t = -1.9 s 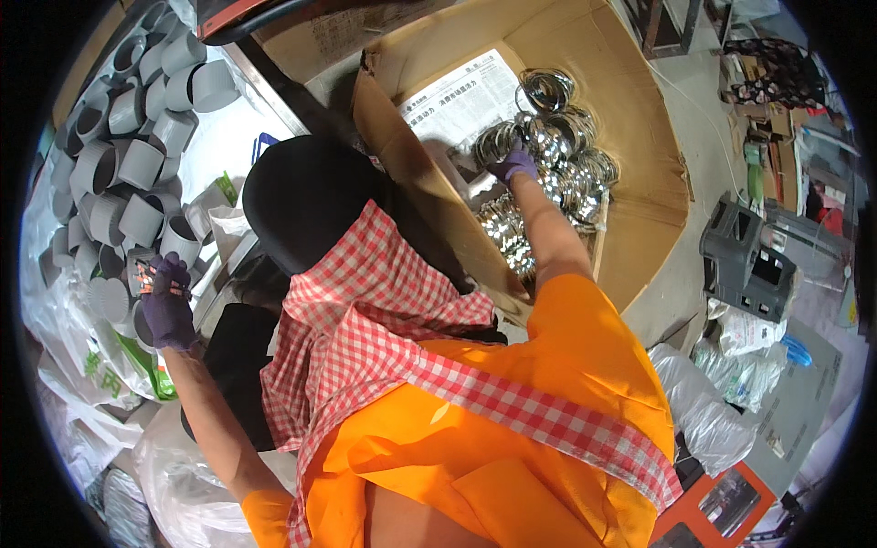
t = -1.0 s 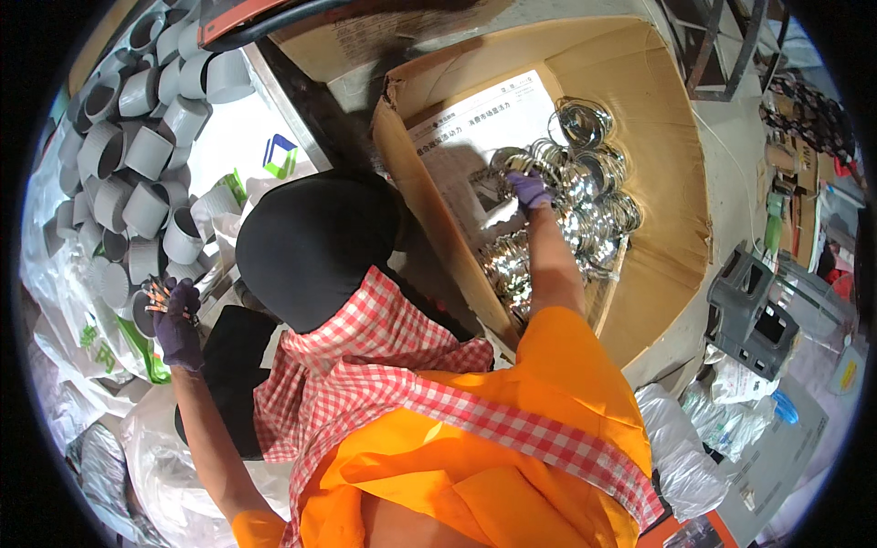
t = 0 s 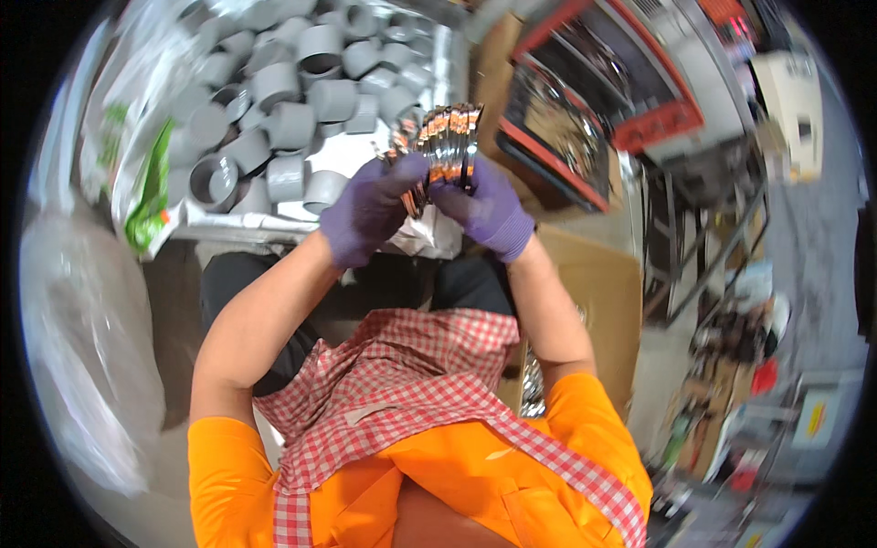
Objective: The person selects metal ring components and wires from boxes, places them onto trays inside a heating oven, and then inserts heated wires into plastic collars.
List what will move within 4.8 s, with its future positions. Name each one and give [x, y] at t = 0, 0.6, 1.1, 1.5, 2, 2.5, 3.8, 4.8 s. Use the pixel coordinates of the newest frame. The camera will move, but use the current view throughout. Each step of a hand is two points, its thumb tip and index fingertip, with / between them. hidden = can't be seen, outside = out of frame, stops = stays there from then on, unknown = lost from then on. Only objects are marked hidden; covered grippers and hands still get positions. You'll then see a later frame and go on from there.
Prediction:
bunch of shiny metal rings: [404, 148] [373, 136] [335, 128] [331, 137] [342, 128] [355, 129] [344, 117] [323, 135]
small bunch of shiny metal rings: [452, 144] [435, 118] [487, 120] [605, 108] [622, 59] [606, 40] [613, 57] [613, 57]
small bunch of shiny metal rings: hidden hidden hidden hidden hidden hidden [419, 114] [534, 102]
left hand: [428, 175]/[440, 170] [395, 167]/[412, 152] [353, 159]/[366, 141] [337, 143]/[343, 148] [348, 139]/[344, 140] [373, 155]/[375, 154] [384, 143]/[395, 149] [351, 127]/[351, 136]
right hand: [443, 190]/[440, 170] [430, 159]/[422, 156] [503, 129]/[485, 127] [577, 117]/[564, 115] [603, 76]/[607, 75] [600, 58]/[612, 51] [402, 148]/[395, 143] [522, 130]/[532, 131]

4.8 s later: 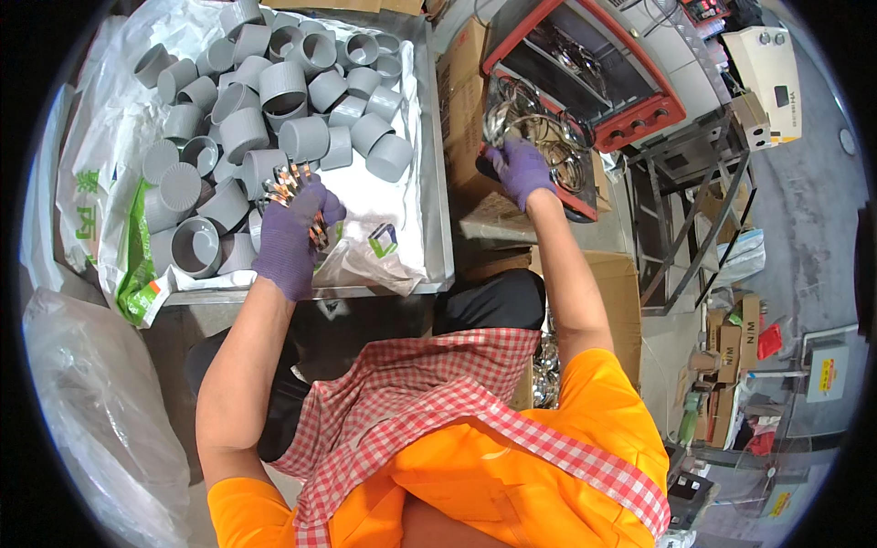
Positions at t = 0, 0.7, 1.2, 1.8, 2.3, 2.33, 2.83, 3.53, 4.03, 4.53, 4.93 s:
bunch of shiny metal rings: [295, 196] [321, 185] [315, 183] [333, 189] [341, 195] [341, 195] [349, 206] [362, 209] [379, 216] [601, 52] outside
small bunch of shiny metal rings: [502, 121] [522, 129] [528, 139] [529, 147] [534, 155] [534, 155] [533, 150] [524, 142] stops
left hand: [321, 184]/[322, 193] [356, 217]/[364, 224] [357, 216]/[353, 212] [377, 226]/[377, 219] [383, 235]/[380, 229] [383, 234]/[379, 229] [383, 242]/[373, 248] [393, 261]/[382, 256] [383, 275]/[385, 259] [371, 248]/[379, 207] [366, 249]/[374, 214]
right hand: [492, 151]/[503, 149] [518, 133]/[528, 116] [543, 115]/[548, 109] [526, 136]/[524, 127] [540, 121]/[535, 115] [529, 118]/[525, 112] [531, 186]/[525, 134] [405, 211]/[399, 184] [417, 250]/[396, 236] [584, 79]/[581, 75] outside

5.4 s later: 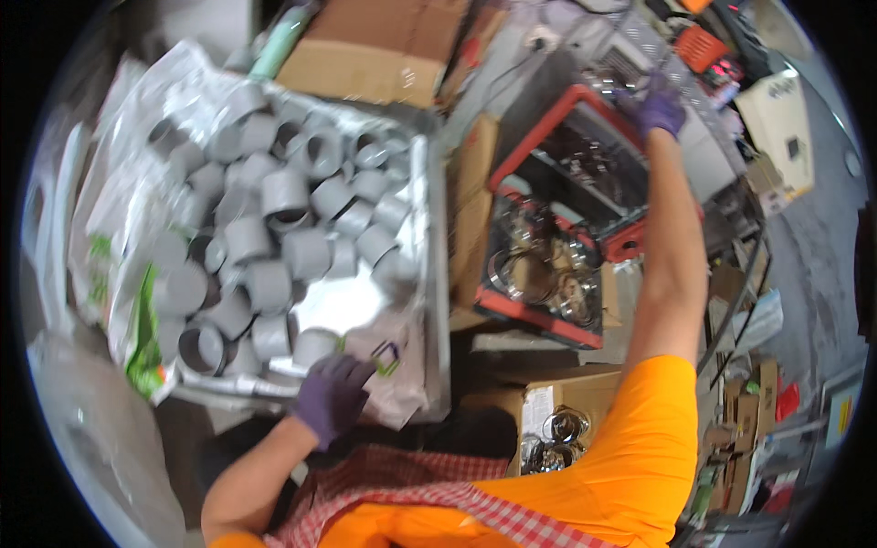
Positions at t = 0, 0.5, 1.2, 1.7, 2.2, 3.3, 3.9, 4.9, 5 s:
large clear plastic bag: [96, 438] [96, 438] [96, 438] [96, 438] [96, 438] [102, 474] [106, 466] stops
left hand: [369, 394]/[378, 367] [192, 474]/[180, 462] outside [269, 518]/[273, 519] unknown
right hand: [626, 94]/[663, 73] [362, 475]/[356, 465] [417, 488]/[422, 480] [302, 479]/[321, 479] [324, 430]/[328, 425] [189, 433]/[181, 420] [259, 445]/[243, 411] [321, 494]/[327, 487] [321, 497]/[328, 489]

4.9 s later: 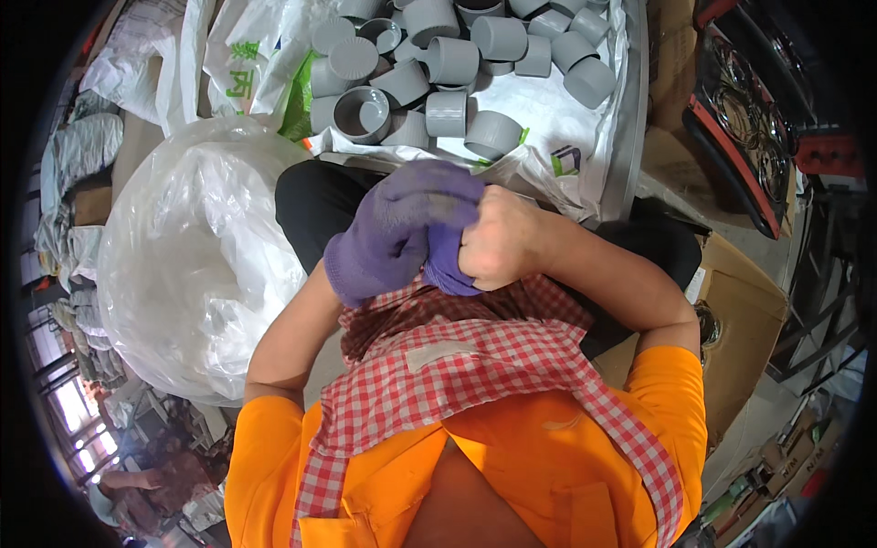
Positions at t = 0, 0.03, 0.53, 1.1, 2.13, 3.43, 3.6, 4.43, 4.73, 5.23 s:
left hand: [423, 225]/[462, 214] [419, 230]/[458, 223] [419, 257]/[442, 253] [420, 257]/[442, 250] [414, 252]/[462, 232] [442, 258]/[455, 257] [437, 250]/[456, 246] [434, 242]/[460, 240] stops
right hand: [462, 267]/[474, 257] [461, 270]/[473, 260] [470, 281]/[483, 267] [480, 280]/[496, 267] [471, 284]/[490, 272] [474, 271]/[492, 260] [471, 267]/[487, 255] stops

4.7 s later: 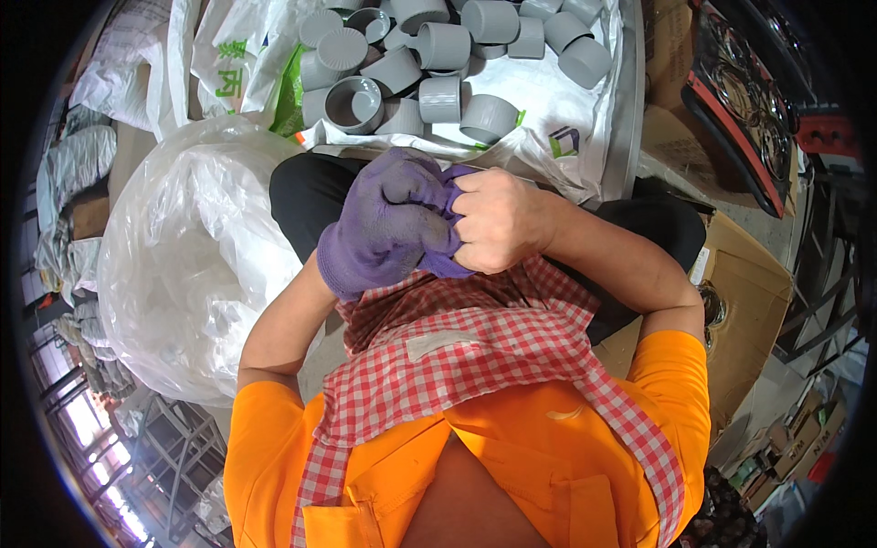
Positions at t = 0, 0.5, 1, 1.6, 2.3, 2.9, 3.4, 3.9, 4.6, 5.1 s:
left hand: [434, 231]/[462, 233] [431, 226]/[457, 229] [437, 219]/[466, 212] [443, 223]/[477, 213] [422, 162]/[416, 151] [502, 179]/[495, 155] [512, 197]/[508, 181] [541, 160]/[546, 123] [496, 109]/[500, 109] [459, 101]/[464, 100]
right hand: [473, 255]/[486, 243] [471, 256]/[486, 242] [465, 243]/[478, 236] [457, 247]/[470, 241] [443, 202]/[449, 203] [458, 85]/[466, 70] [477, 96]/[476, 81] [537, 61]/[521, 58] outside outside

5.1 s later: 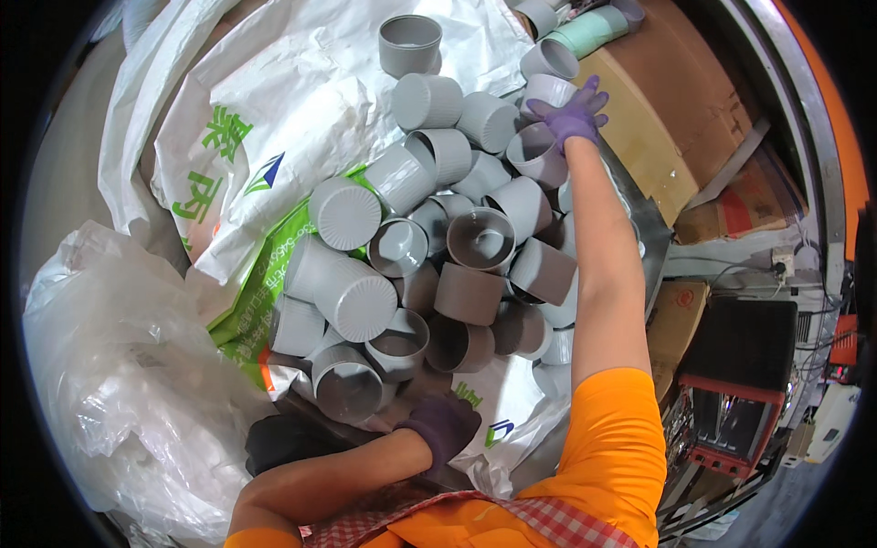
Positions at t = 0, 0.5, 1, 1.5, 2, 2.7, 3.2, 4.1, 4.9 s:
gray ribbed plastic cup: hidden [498, 266] [547, 337] [571, 386] [501, 339] stops
gray ribbed plastic cup: hidden hidden hidden hidden hidden hidden [571, 296] [534, 318] [539, 368]
left hand: [453, 427]/[455, 423] [459, 427]/[459, 421] [461, 441]/[458, 430] [455, 454]/[462, 439] [461, 454]/[464, 444] [474, 456]/[472, 451] [466, 458]/[471, 445] stops
right hand: [534, 115]/[596, 86] [506, 265]/[512, 247] [551, 315]/[530, 301] [597, 342]/[584, 332] [548, 286]/[577, 260] [536, 232]/[543, 236] [618, 301]/[625, 268] [533, 358]/[578, 320] [577, 270]/[583, 251]

